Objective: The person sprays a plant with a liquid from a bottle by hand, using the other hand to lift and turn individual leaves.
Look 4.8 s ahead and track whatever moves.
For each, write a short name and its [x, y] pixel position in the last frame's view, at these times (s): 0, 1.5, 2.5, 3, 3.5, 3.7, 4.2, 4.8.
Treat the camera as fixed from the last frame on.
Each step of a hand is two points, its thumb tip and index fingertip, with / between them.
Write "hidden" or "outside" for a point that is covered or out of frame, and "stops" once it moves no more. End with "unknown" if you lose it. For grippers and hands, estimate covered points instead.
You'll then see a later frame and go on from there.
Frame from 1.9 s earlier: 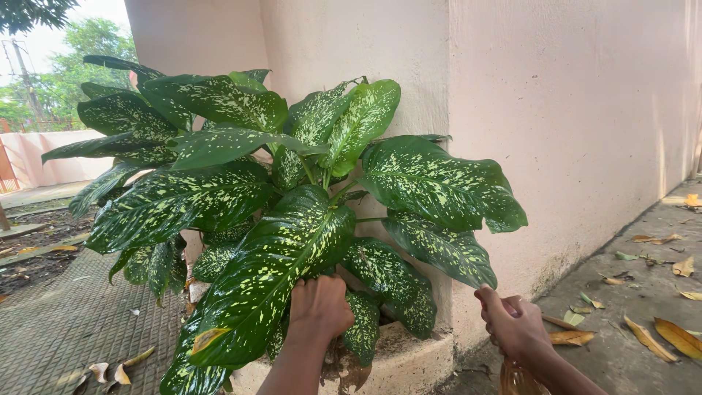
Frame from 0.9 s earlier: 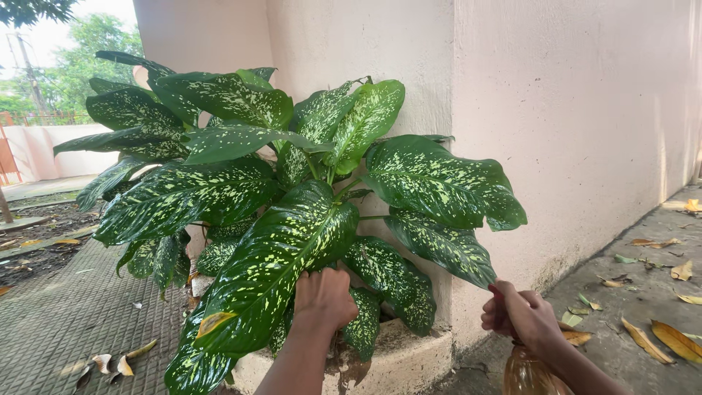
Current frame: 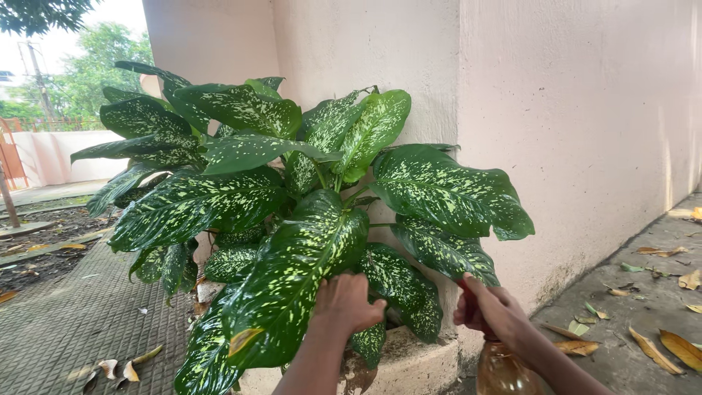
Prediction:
amber spray bottle with red trigger: [501, 357] [405, 319] [394, 336] [396, 347] [391, 342] [388, 343] [384, 341] [377, 343]
large speckled leaf with yellow tip: [294, 274] [326, 275] stops
left hand: [375, 307]/[361, 306] [412, 284]/[415, 294] [399, 284]/[399, 289] [398, 288]/[399, 296] [392, 288]/[393, 291] [388, 289]/[387, 290] [385, 287]/[384, 287] [382, 287]/[383, 290]
right hand: [471, 278]/[463, 305] [507, 335]/[525, 343] [478, 312]/[480, 307] [472, 317]/[474, 310] [479, 316]/[488, 332] [480, 318]/[486, 327] [482, 313]/[486, 308] [484, 319]/[486, 306]

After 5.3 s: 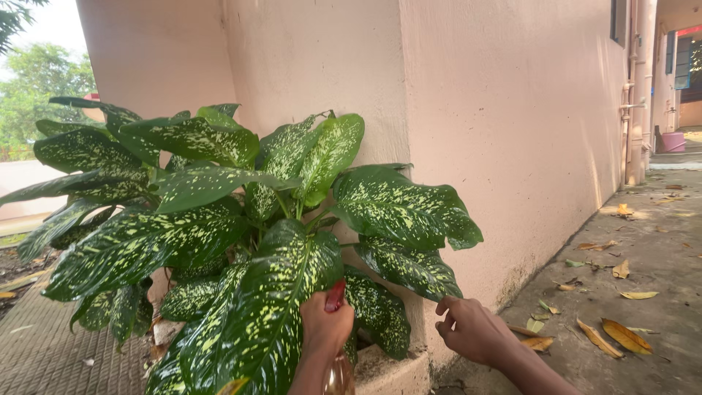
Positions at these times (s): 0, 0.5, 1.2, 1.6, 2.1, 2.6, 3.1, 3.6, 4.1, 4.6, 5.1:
amber spray bottle with red trigger: [338, 364] [343, 372] [349, 374] [351, 372] [348, 372] [348, 371] [341, 369] [342, 371] [346, 372] [346, 370] [353, 367]
left hand: [341, 312]/[342, 315] [348, 313]/[345, 320] [350, 318]/[347, 320] [347, 317]/[348, 319] [345, 319]/[344, 319] [349, 319]/[346, 316] [342, 318]/[340, 314] [341, 316]/[339, 316] [345, 314]/[343, 316] [348, 312]/[344, 315] [356, 310]/[352, 310]
right hand: [442, 326]/[446, 322] [428, 326]/[427, 312] [429, 330]/[426, 313] [431, 331]/[430, 313] [439, 330]/[437, 313] [440, 328]/[437, 312] [432, 326]/[427, 312] [431, 326]/[434, 323] [430, 325]/[432, 313] [434, 326]/[433, 305] [439, 319]/[439, 301]

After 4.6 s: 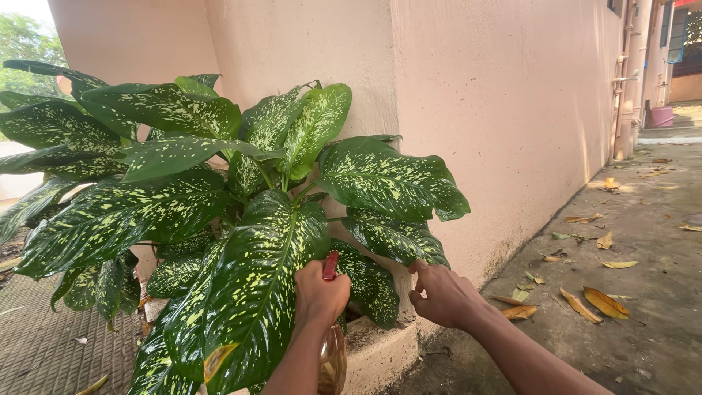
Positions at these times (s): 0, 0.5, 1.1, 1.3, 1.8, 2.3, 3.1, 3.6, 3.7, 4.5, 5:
amber spray bottle with red trigger: [332, 339] [339, 336] [337, 332] [334, 335] [326, 339] [322, 335] [320, 337] [317, 337] [316, 340] [320, 343] [347, 330]
left hand: [335, 283]/[330, 286] [342, 281]/[338, 281] [339, 272]/[336, 280] [336, 275]/[334, 278] [328, 280]/[324, 283] [319, 280]/[318, 282] [319, 281]/[316, 283] [314, 281]/[311, 285] [317, 283]/[314, 284] [327, 289]/[326, 285] [348, 267]/[349, 275]
right hand: [420, 295]/[420, 276] [425, 288]/[426, 271] [426, 291]/[426, 272] [426, 292]/[424, 272] [429, 296]/[426, 281] [433, 299]/[430, 291] [434, 298]/[431, 294] [435, 298]/[429, 293] [434, 299]/[427, 294] [403, 286]/[399, 287] [350, 305]/[346, 253]

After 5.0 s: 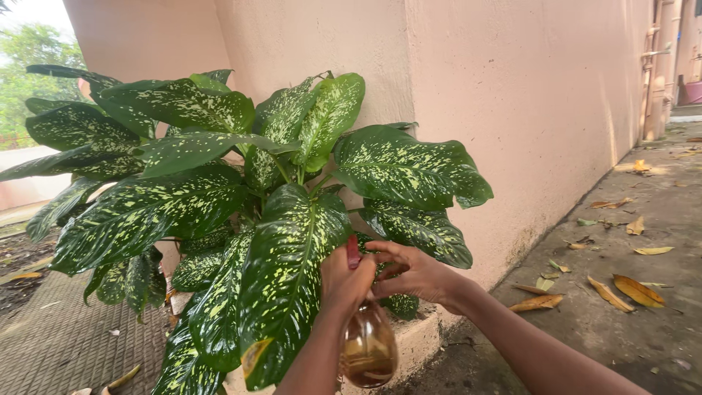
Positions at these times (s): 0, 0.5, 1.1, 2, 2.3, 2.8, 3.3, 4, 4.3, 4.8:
amber spray bottle with red trigger: [366, 325] [387, 314] [453, 344] [464, 349] [450, 350] [427, 355] [415, 357] [418, 356] [421, 357] [430, 362]
large speckled leaf with yellow tip: [291, 272] [291, 272] [310, 280] [269, 283] [256, 281] [237, 276] [235, 271] [237, 270] [243, 271] [249, 272]
left hand: [365, 261]/[366, 269] [395, 229]/[374, 241] [407, 256]/[377, 278] [325, 328]/[320, 320] [315, 332]/[308, 318] [292, 332]/[289, 320] [285, 332]/[283, 321] [286, 334]/[283, 323] [287, 336]/[286, 326] [291, 337]/[291, 327]
right hand: [369, 299]/[363, 247] [368, 283]/[371, 257] [412, 291]/[406, 292] [417, 306]/[412, 317] [405, 308]/[403, 321] [377, 318]/[373, 330] [367, 323]/[365, 332] [373, 315]/[359, 322] [373, 314]/[361, 319] [382, 314]/[378, 326]

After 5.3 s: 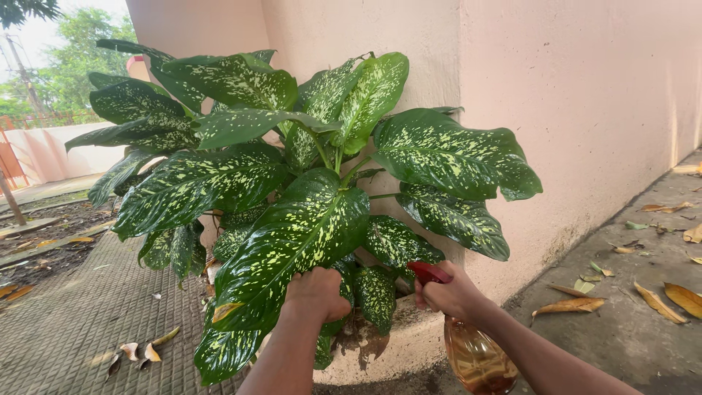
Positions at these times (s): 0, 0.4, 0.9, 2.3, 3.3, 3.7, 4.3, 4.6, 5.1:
amber spray bottle with red trigger: [471, 337] [476, 322] [483, 316] [439, 309] [474, 309] [480, 314] [427, 324] [380, 323] [361, 328]
large speckled leaf with yellow tip: [295, 241] [303, 238] [384, 240] stops
narrow glossy speckled leaf: [260, 271] [260, 271] [260, 271] [267, 248] [261, 253] [265, 255] [252, 257] [260, 237] [265, 238]
left hand: [329, 307]/[328, 298] [335, 294]/[334, 292] [372, 232]/[354, 240] [307, 287]/[303, 282] [322, 286]/[320, 285] [326, 283]/[321, 279] [295, 287]/[288, 236] [286, 290]/[239, 245] [304, 300]/[249, 243]
right hand: [423, 289]/[417, 294] [437, 275]/[423, 271] [444, 260]/[434, 258] [406, 262]/[414, 268] [446, 260]/[445, 266] [436, 264]/[436, 271] [375, 268]/[381, 278] [330, 280]/[337, 288] [318, 293]/[323, 284]

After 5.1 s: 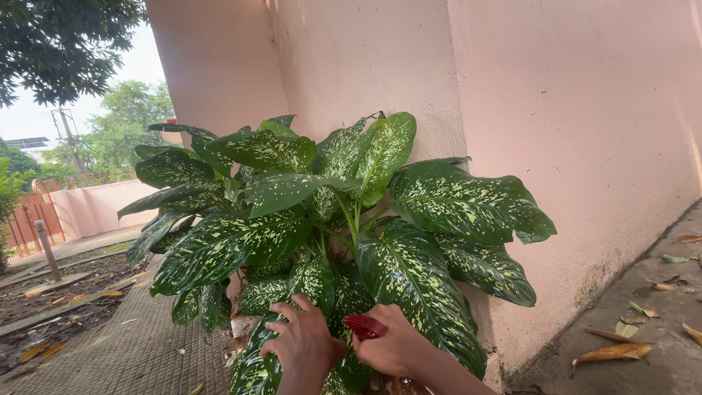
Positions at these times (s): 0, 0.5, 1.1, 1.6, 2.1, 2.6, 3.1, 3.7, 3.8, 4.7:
amber spray bottle with red trigger: [400, 375] [407, 378] [383, 345] [386, 341] [390, 347] [386, 352] [378, 352] [387, 357] [392, 356] [406, 367]
narrow glossy speckled leaf: [305, 292] [303, 296] [309, 293] [305, 290] [304, 308] [287, 317] [284, 318] [283, 319] [284, 317] [319, 323]
left hand: [342, 350]/[289, 297] [304, 347]/[275, 310] [319, 360]/[282, 311] [314, 357]/[282, 309] [292, 305]/[293, 304] [272, 297]/[289, 309] [267, 298]/[282, 309] [269, 297]/[284, 309] [269, 298]/[283, 310] [283, 314]/[271, 325]
right hand: [356, 343]/[360, 333] [368, 347]/[369, 350] [363, 338]/[359, 345] [362, 328]/[364, 325] [371, 334]/[365, 338] [364, 333]/[351, 338] [360, 340]/[357, 343] [364, 329]/[365, 339] [369, 329]/[367, 335] [372, 332]/[364, 330]

